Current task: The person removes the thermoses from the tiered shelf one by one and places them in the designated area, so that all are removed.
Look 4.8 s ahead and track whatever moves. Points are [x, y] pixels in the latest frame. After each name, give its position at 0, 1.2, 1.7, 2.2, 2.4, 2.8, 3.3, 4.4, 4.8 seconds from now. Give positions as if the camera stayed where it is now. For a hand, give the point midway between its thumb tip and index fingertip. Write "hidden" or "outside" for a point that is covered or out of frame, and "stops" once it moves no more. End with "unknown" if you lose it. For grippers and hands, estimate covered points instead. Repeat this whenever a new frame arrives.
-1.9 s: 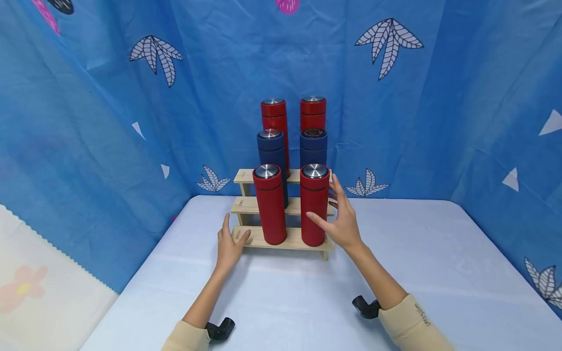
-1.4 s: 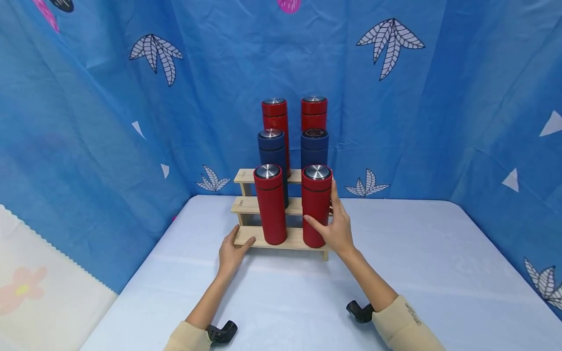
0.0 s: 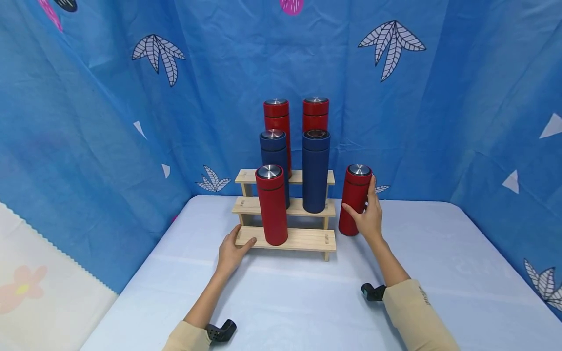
red thermos: [272, 205] [272, 205] [273, 206] [294, 210] [332, 193] [401, 183] [390, 200] stops
right hand: [360, 192] [296, 195] [277, 204] [299, 213] [338, 197] [408, 185] [398, 197] [353, 170] [318, 160]

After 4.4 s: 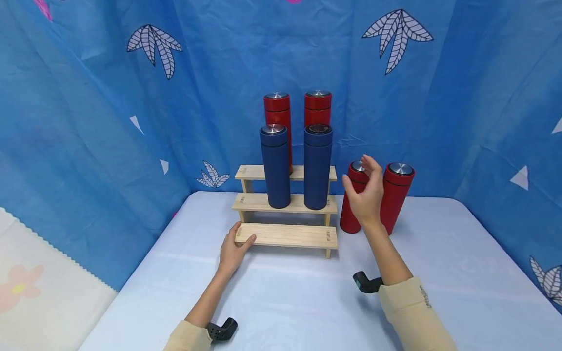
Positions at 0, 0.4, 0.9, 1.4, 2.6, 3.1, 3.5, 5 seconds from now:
blue thermos with dark lid: [317, 168] [316, 166] [321, 175] [394, 179] [430, 202] [428, 202] [426, 196] [426, 196]
right hand: [356, 167] [320, 157] [326, 167] [404, 175] [441, 200] [440, 199] [451, 191] [280, 166]

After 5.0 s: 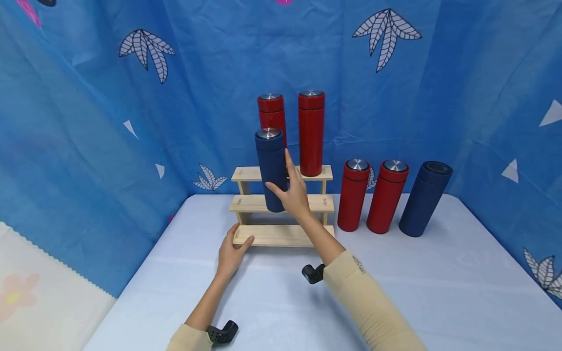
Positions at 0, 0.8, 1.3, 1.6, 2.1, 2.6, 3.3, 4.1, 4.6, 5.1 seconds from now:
blue thermos with silver lid: [273, 170] [362, 195] [430, 210] [436, 218] stops
red thermos: [311, 134] [311, 134] [311, 134] [311, 134] [311, 134] [311, 134] [311, 134] [311, 132] [320, 149] [373, 188]
right hand: [276, 167] [371, 202] [442, 217] [450, 223] [452, 224] [463, 213] [347, 170] [315, 134] [326, 155] [380, 198]

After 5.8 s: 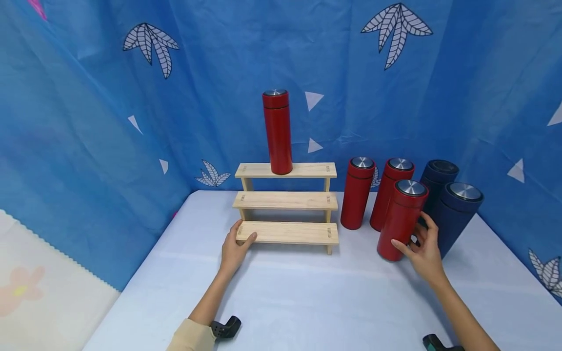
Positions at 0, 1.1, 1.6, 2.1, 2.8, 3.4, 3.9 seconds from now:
red thermos: [278, 133] [278, 133] [278, 133] [278, 133] [279, 132] [290, 140] [335, 167]
right hand: [411, 228] [406, 225] [329, 181] [296, 140] [282, 137] [294, 148] [342, 179]

